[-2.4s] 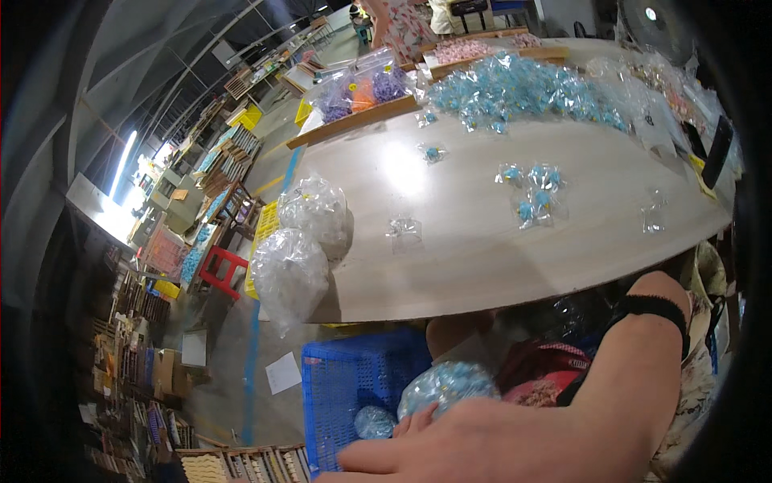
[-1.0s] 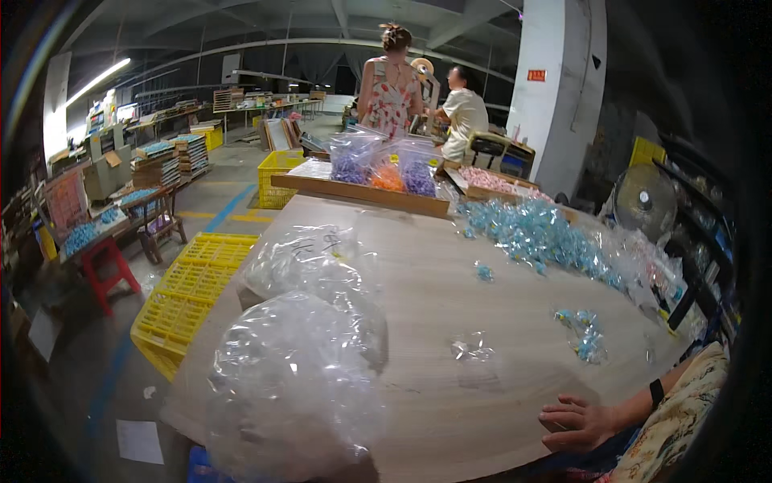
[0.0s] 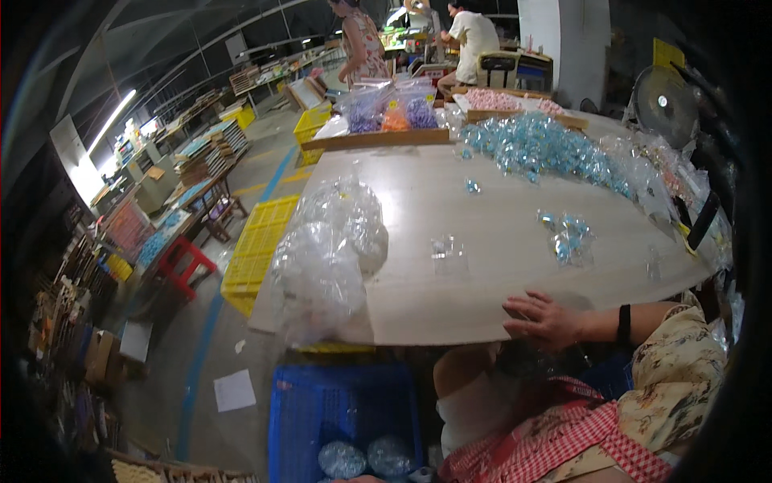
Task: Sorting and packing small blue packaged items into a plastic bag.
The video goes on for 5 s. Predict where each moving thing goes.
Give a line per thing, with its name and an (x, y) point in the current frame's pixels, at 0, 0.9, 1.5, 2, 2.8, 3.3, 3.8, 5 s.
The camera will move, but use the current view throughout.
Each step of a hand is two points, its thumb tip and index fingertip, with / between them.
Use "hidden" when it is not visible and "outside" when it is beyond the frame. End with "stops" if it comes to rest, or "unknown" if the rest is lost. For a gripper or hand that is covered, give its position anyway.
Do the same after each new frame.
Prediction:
clear bag of wrappers with yellow sticker: (347, 217) (347, 217) (347, 217) (340, 227) (519, 432) (505, 415) (495, 415) (475, 422)
right hand: (530, 338)/(508, 325) (518, 346)/(497, 325) (389, 238)/(374, 223) (359, 199)/(368, 196) (498, 397)/(486, 405) (517, 393)/(515, 394) (512, 394)/(507, 394) (493, 396)/(487, 391)

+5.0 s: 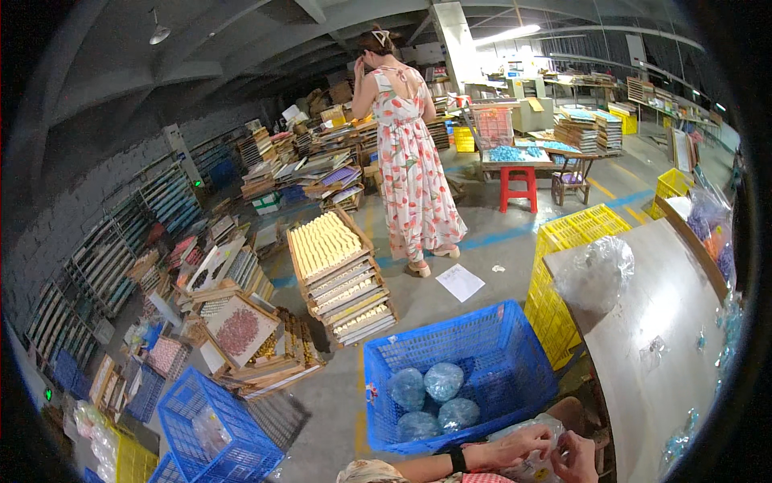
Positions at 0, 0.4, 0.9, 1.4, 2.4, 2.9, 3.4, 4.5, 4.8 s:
clear bag of wrappers with yellow sticker: (531, 447) (541, 449) hidden hidden (543, 451) (549, 457) (550, 462) (568, 463) (573, 446)
left hand: (527, 460)/(539, 455) (523, 458)/(533, 454) outside outside (514, 420)/(516, 414) (530, 434)/(542, 414) (530, 425)/(536, 414) (521, 452)/(544, 451) (532, 447)/(551, 438)
right hand: (559, 447)/(562, 440) (570, 429)/(566, 436) (562, 439)/(573, 423) (587, 456)/(595, 446) (588, 444)/(585, 449) (596, 461)/(587, 453) (577, 463)/(578, 458) (652, 427)/(696, 373) outside/(550, 466)

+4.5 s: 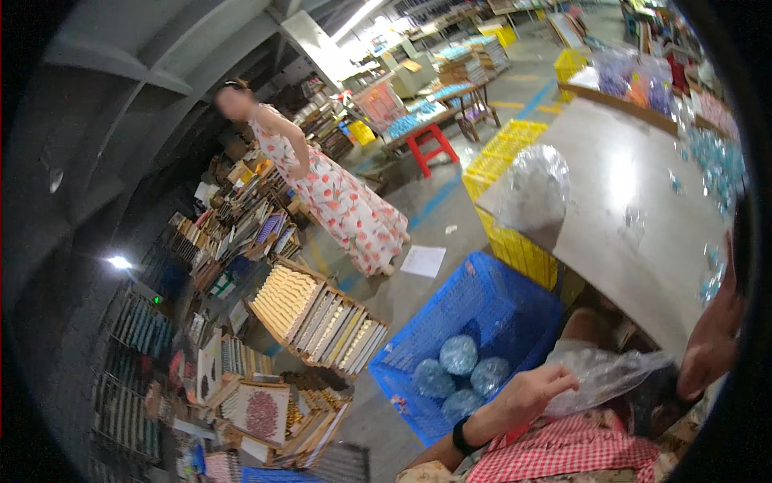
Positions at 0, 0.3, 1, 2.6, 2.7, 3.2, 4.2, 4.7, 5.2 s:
clear bag of wrappers with yellow sticker: (597, 379) (589, 368) (586, 372) (591, 376) (594, 369) (570, 387) (576, 383) (568, 373) (573, 381)
small empty clear wrapper: (633, 221) (633, 221) (633, 221) (628, 253) (628, 263) hidden hidden hidden hidden
left hand: (545, 395)/(566, 383) (553, 385)/(565, 368) (550, 369)/(558, 336) (556, 388)/(567, 352) (564, 386)/(573, 345) (541, 383)/(562, 361) (511, 398)/(529, 384) (552, 410)/(546, 339) (570, 364)/(575, 363)
right hand: (658, 316)/(676, 236) (590, 420)/(573, 402) (587, 413)/(582, 396) (624, 243)/(620, 238) (626, 268)/(619, 260) (585, 388)/(576, 361) (631, 374)/(636, 299) (636, 336)/(610, 335) (626, 330)/(610, 338)

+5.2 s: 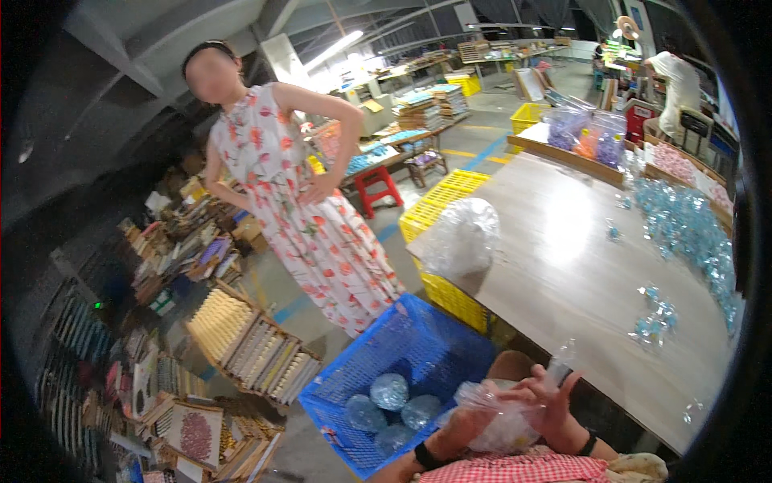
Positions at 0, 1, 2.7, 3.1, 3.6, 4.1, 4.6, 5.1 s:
clear bag of wrappers with yellow sticker: (503, 417) (482, 412) hidden (480, 414) (487, 423) (494, 421) (483, 425) (493, 425)
left hand: (499, 401)/(504, 400) (488, 421)/(492, 407) (493, 452)/(509, 438) (498, 443)/(508, 427) (504, 420)/(513, 423) (492, 442)/(495, 440) (485, 441)/(490, 435) (485, 423)/(481, 419)
right hand: (560, 370)/(543, 377) (492, 409)/(495, 400) (505, 381)/(501, 379) (496, 435)/(476, 409) (521, 421)/(515, 413) (519, 424)/(515, 406) (502, 417)/(493, 403) (506, 420)/(506, 417)

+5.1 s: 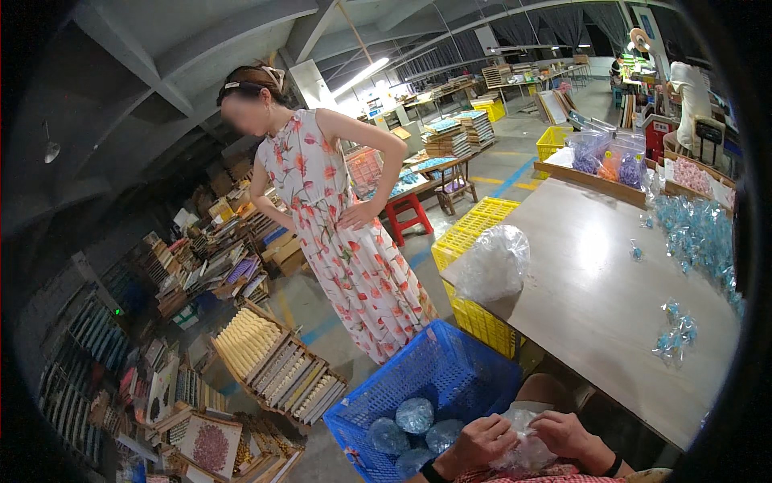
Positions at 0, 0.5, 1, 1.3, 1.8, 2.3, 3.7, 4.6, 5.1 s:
left hand: (513, 438)/(511, 434) (480, 454)/(475, 452) (516, 443)/(523, 437) (527, 460)/(533, 456) (519, 456)/(525, 456) (524, 451)/(533, 446) (535, 447)/(532, 446) (519, 463)/(520, 458) (516, 463)/(523, 454)
right hand: (533, 436)/(533, 432) (558, 432)/(553, 430) (555, 435)/(560, 426) (528, 451)/(526, 445) (547, 444)/(545, 440) (541, 461)/(539, 456) (541, 429)/(536, 420) (537, 439)/(539, 433) (534, 447)/(530, 424)

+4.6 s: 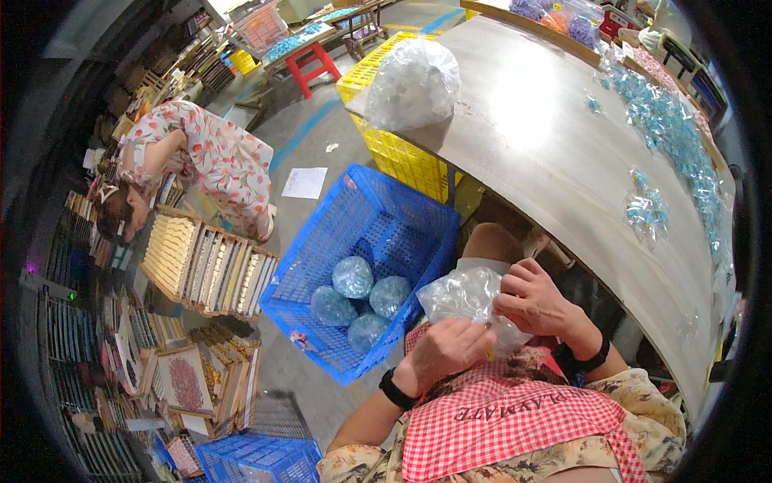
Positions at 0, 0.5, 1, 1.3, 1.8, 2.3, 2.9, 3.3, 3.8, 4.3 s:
clear bag of wrappers with yellow sticker: (473, 308) (467, 303) (554, 211) (505, 89) stops
small empty clear wrapper: (686, 329) (686, 329) (686, 329) (686, 329) (686, 329) (686, 329) (687, 309) (711, 355) hidden hidden
left hand: (484, 343)/(486, 338) (479, 341)/(486, 330) (397, 298)/(387, 289) (312, 296)/(309, 289) unknown
right hand: (501, 311)/(502, 304) (497, 319)/(489, 290) (595, 178)/(597, 163) (555, 136)/(566, 104) (599, 276)/(598, 248) (631, 225)/(632, 201) (673, 309)/(682, 301) (703, 352)/(707, 348) unknown

